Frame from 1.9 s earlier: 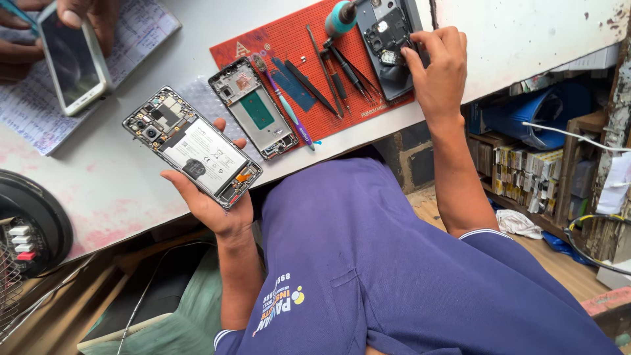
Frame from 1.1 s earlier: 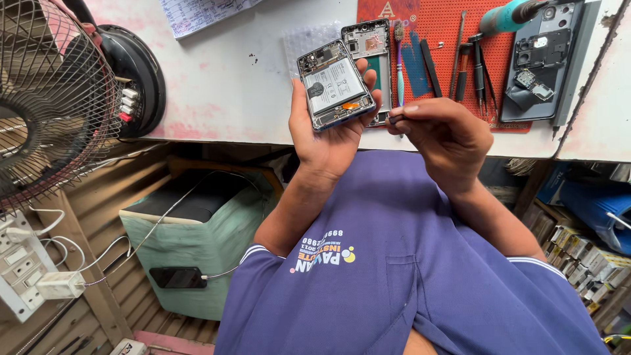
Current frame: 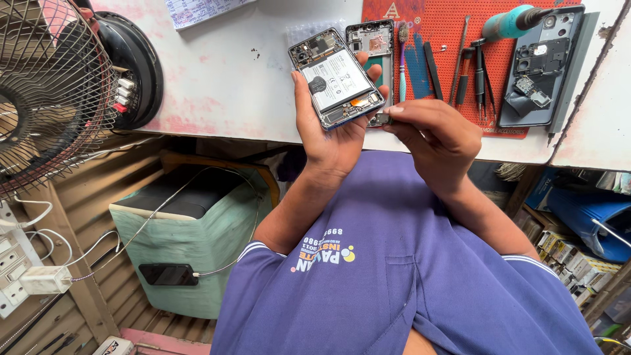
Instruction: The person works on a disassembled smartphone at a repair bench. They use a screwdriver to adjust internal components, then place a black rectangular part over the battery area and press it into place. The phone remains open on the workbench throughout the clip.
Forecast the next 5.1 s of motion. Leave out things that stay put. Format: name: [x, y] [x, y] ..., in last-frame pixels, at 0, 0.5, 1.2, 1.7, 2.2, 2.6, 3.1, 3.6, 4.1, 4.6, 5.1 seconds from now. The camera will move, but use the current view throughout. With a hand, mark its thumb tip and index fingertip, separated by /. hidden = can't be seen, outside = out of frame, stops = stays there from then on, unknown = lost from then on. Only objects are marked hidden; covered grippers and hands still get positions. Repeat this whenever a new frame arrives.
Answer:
open smartphone with exposed battery: [335, 77] [326, 77] [319, 76] [321, 75] [323, 75] [329, 74] [327, 77] [326, 76] [325, 76] [338, 93] [334, 101]
left hand: [291, 74]/[342, 48] [282, 82]/[326, 45] [278, 82]/[325, 46] [283, 85]/[330, 49] [285, 84]/[334, 51] [283, 76]/[335, 46] [286, 83]/[337, 51] [284, 80]/[333, 45] [284, 81]/[334, 49] [296, 84]/[351, 64] [292, 93]/[350, 77]
right hand: [388, 125]/[398, 110] [377, 128]/[387, 120] [384, 124]/[392, 101] [381, 123]/[386, 107] [382, 122]/[389, 110] [383, 119]/[385, 105] [389, 114]/[390, 104] [385, 115]/[387, 105] [379, 118]/[386, 105] [379, 120]/[383, 110] [372, 125]/[376, 115]

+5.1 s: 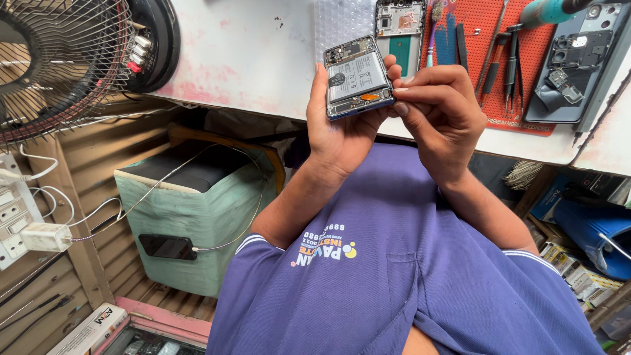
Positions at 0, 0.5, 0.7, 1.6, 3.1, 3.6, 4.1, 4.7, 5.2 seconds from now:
open smartphone with exposed battery: [358, 77] [353, 64] [354, 76] [381, 80] [393, 80] [325, 53] [313, 47] [318, 42] [316, 39]
black rectangular speaker module: [560, 90] [560, 90] [560, 90] [560, 90] [560, 90] [560, 90] [560, 90] [562, 89] [573, 93]
left hand: [315, 65]/[379, 52] [307, 57]/[370, 42] [301, 87]/[388, 55] [334, 139]/[400, 68] [284, 155]/[452, 82] [248, 96]/[387, 62] [269, 59]/[317, 21] [264, 63]/[311, 17] [261, 61]/[308, 20]
right hand: [396, 104]/[402, 93] [402, 120]/[403, 112] [404, 143]/[420, 110] [363, 163]/[368, 160] [450, 96]/[468, 91] [498, 90]/[514, 83] [586, 110]/[594, 100] [540, 87]/[561, 80] [566, 92]/[582, 75]

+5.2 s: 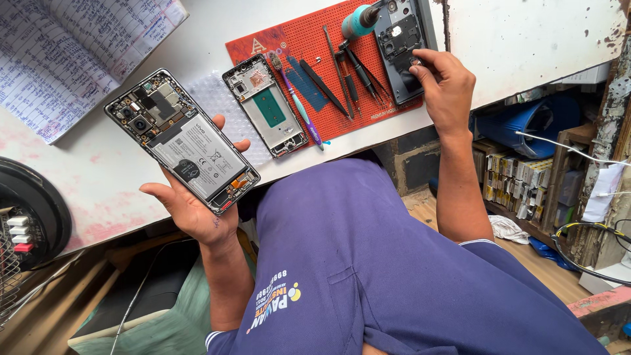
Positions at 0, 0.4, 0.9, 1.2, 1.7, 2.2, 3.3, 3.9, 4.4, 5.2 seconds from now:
open smartphone with exposed battery: [182, 141] [183, 140] [184, 139] [190, 136] [209, 129] [211, 133] [205, 135] [204, 136] [203, 137] [221, 127]
black rectangular speaker module: [416, 71] [418, 78] [424, 73] [422, 71] [420, 67] [416, 72] [423, 76] [421, 79] [416, 92] [339, 100]
left hand: [140, 192]/[167, 128] [140, 191]/[168, 125] [141, 189]/[171, 123] [145, 181]/[180, 118] [164, 165]/[202, 118] [163, 169]/[201, 118] [157, 176]/[192, 121] [156, 178]/[190, 122] [154, 177]/[188, 123] [179, 159]/[215, 114]
right hand: [414, 66]/[417, 49] [415, 66]/[416, 58] [418, 68]/[421, 53] [418, 65]/[417, 49] [440, 57]/[431, 42] [424, 62]/[426, 55] [421, 72]/[428, 50] [420, 71]/[421, 53] [418, 76]/[422, 71] [347, 96]/[358, 85]

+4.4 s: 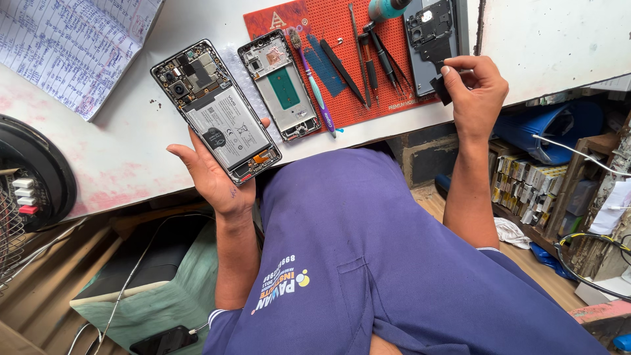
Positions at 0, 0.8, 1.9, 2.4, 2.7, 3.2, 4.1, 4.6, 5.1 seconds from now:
open smartphone with exposed battery: [217, 112] [230, 106] [251, 96] [248, 93] [249, 98] [252, 98] [229, 96] [230, 86] [238, 77]
black rectangular speaker module: [443, 84] [367, 82] [271, 146] [271, 142] [274, 144] [278, 142] [255, 133] [251, 122] [255, 115]
left hand: [166, 149]/[203, 96] [192, 132]/[231, 89] [238, 123]/[249, 82] [277, 150]/[240, 83] [275, 155]/[238, 88] [276, 160]/[233, 90] [262, 146]/[220, 93] [259, 137]/[217, 89] [262, 129]/[214, 85]
right hand: [445, 67]/[450, 62] [370, 82]/[384, 71] [303, 147]/[288, 148] [312, 140]/[290, 144] [321, 113]/[309, 90] [317, 127]/[308, 108] [281, 125]/[278, 108] [276, 119]/[275, 101] [318, 101]/[313, 86]

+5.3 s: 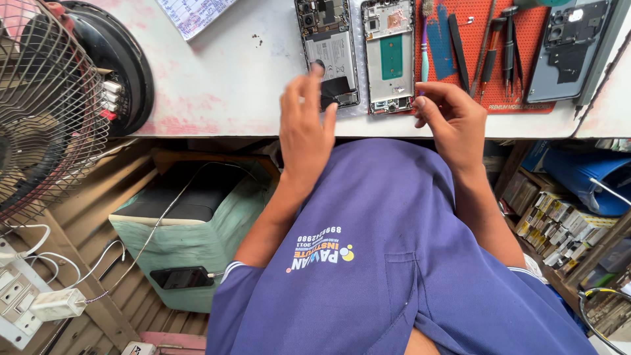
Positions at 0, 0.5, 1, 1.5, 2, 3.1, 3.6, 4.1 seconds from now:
left hand: [334, 112]/[319, 75] [349, 125]/[341, 98] [355, 126]/[338, 101] [341, 121]/[338, 98] [328, 109]/[328, 96] [333, 116]/[334, 99] [331, 110]/[329, 95] [324, 107]/[326, 94]
right hand: [419, 99]/[419, 85] [423, 113]/[422, 101] [440, 119]/[438, 109] [415, 123]/[412, 114] [411, 121]/[408, 110] [367, 109]/[356, 97] [358, 103]/[357, 93] [357, 98]/[359, 94]

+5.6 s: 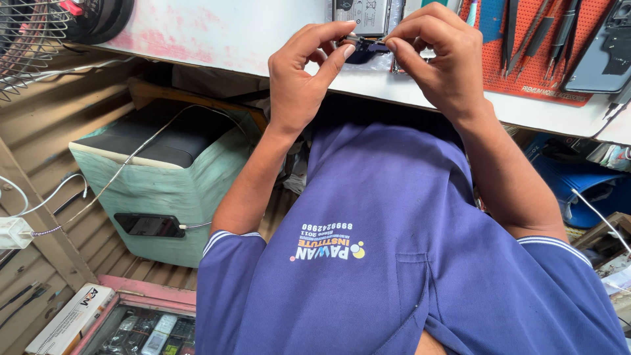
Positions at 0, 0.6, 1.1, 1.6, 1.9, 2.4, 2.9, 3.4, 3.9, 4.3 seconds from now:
black rectangular speaker module: [361, 42] [359, 33] [361, 32] [362, 33] [363, 32] [362, 35] [362, 34] [367, 30] [370, 26] hidden
left hand: [350, 50]/[352, 26] [343, 58]/[345, 50] [342, 58]/[345, 44] [340, 63]/[347, 45] [341, 66]/[347, 46] [348, 65]/[350, 45] [347, 58]/[348, 40] [352, 54]/[352, 34] [353, 42]/[358, 30] [313, 11]/outside
right hand: [392, 42]/[394, 42] [377, 57]/[377, 46] [381, 57]/[376, 46] [387, 60]/[377, 49] [387, 58]/[379, 50] [386, 62]/[378, 51] [384, 55]/[381, 43] [391, 51]/[387, 45] [393, 42]/[392, 30] [495, 17]/[494, 13]

